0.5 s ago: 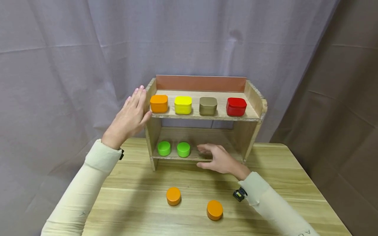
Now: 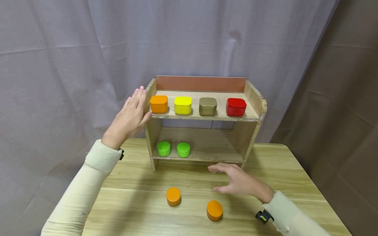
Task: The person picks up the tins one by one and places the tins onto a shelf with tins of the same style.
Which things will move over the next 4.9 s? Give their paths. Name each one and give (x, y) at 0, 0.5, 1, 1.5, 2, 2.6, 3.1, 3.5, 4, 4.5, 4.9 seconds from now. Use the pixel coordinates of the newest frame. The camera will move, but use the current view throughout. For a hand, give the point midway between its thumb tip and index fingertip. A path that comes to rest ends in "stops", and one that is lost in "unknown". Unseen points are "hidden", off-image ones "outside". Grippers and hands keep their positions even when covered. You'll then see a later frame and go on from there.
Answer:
round orange tin: (214, 210) (214, 210) (214, 210) (215, 208) (214, 195) (211, 170) (207, 159) (205, 153) stops
right hand: (216, 177) (222, 199) (221, 207) (220, 207) (219, 194) (217, 171) (213, 159) (211, 153) (210, 151) stops

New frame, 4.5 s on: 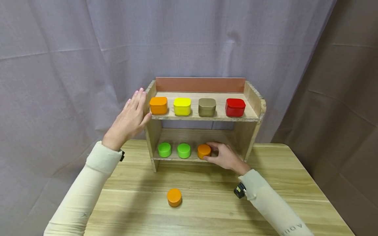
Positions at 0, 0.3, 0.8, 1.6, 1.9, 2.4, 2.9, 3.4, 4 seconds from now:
round orange tin: (174, 197) (174, 197) (174, 197) (174, 197) (174, 197) (174, 197) (184, 194) (206, 186) (225, 169)
right hand: (211, 151) (214, 151) (205, 165) (184, 192) (181, 195) (180, 197) (190, 194) (211, 185) (230, 169)

